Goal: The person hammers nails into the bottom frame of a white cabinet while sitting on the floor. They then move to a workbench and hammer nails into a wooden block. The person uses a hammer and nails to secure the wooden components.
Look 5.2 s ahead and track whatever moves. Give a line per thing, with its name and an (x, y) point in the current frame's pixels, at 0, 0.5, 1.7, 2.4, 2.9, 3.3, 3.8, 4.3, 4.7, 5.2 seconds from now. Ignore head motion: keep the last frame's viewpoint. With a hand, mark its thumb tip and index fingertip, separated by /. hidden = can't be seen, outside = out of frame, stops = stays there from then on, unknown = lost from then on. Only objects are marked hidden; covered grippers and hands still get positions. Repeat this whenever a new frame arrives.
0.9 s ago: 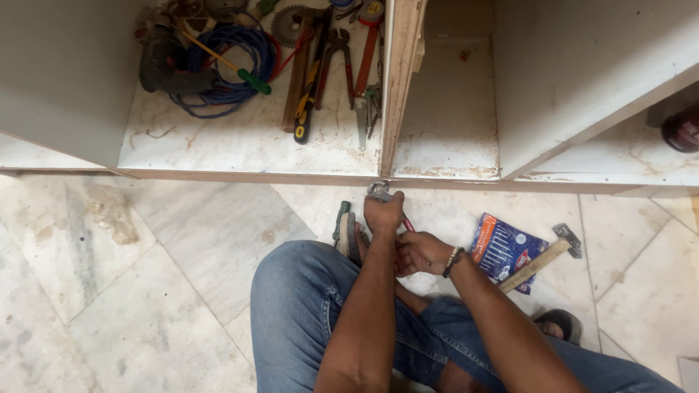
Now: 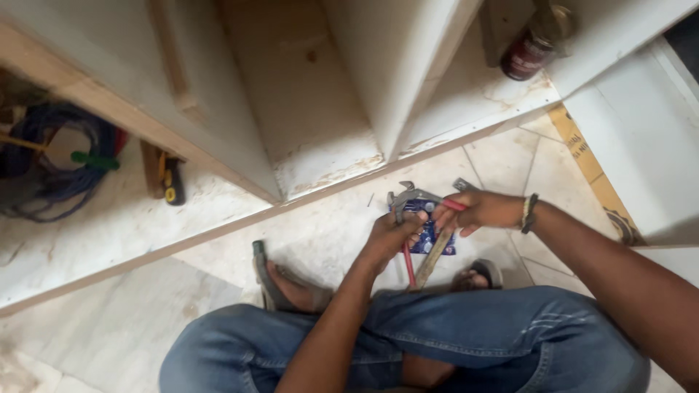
red-handled pincers: (416, 212) (484, 188) (474, 193) (366, 230) (319, 151) (321, 155) (321, 155) (321, 155) (321, 155) hidden
wooden-handled hammer: (440, 241) (440, 241) (440, 241) (450, 245) (471, 241) (481, 237) (460, 215) (322, 226) (185, 287) (154, 253)
blue and orange nail packet: (427, 229) (427, 229) (427, 229) (427, 229) (427, 229) (416, 254) stops
left hand: (424, 212)/(421, 222) (498, 174)/(497, 189) (494, 189)/(483, 201) (381, 225)/(363, 209) (340, 181)/(311, 157) (396, 276)/(399, 244) (391, 278)/(372, 237) (170, 384)/(158, 381) outside outside
right hand: (456, 223)/(436, 215) (501, 202)/(494, 193) (466, 219)/(457, 232) (440, 245)/(444, 236) (465, 228)/(469, 216) (472, 221)/(468, 204) (471, 238)/(454, 197) (357, 246)/(312, 215) (197, 286)/(196, 273) (163, 255)/(154, 249)

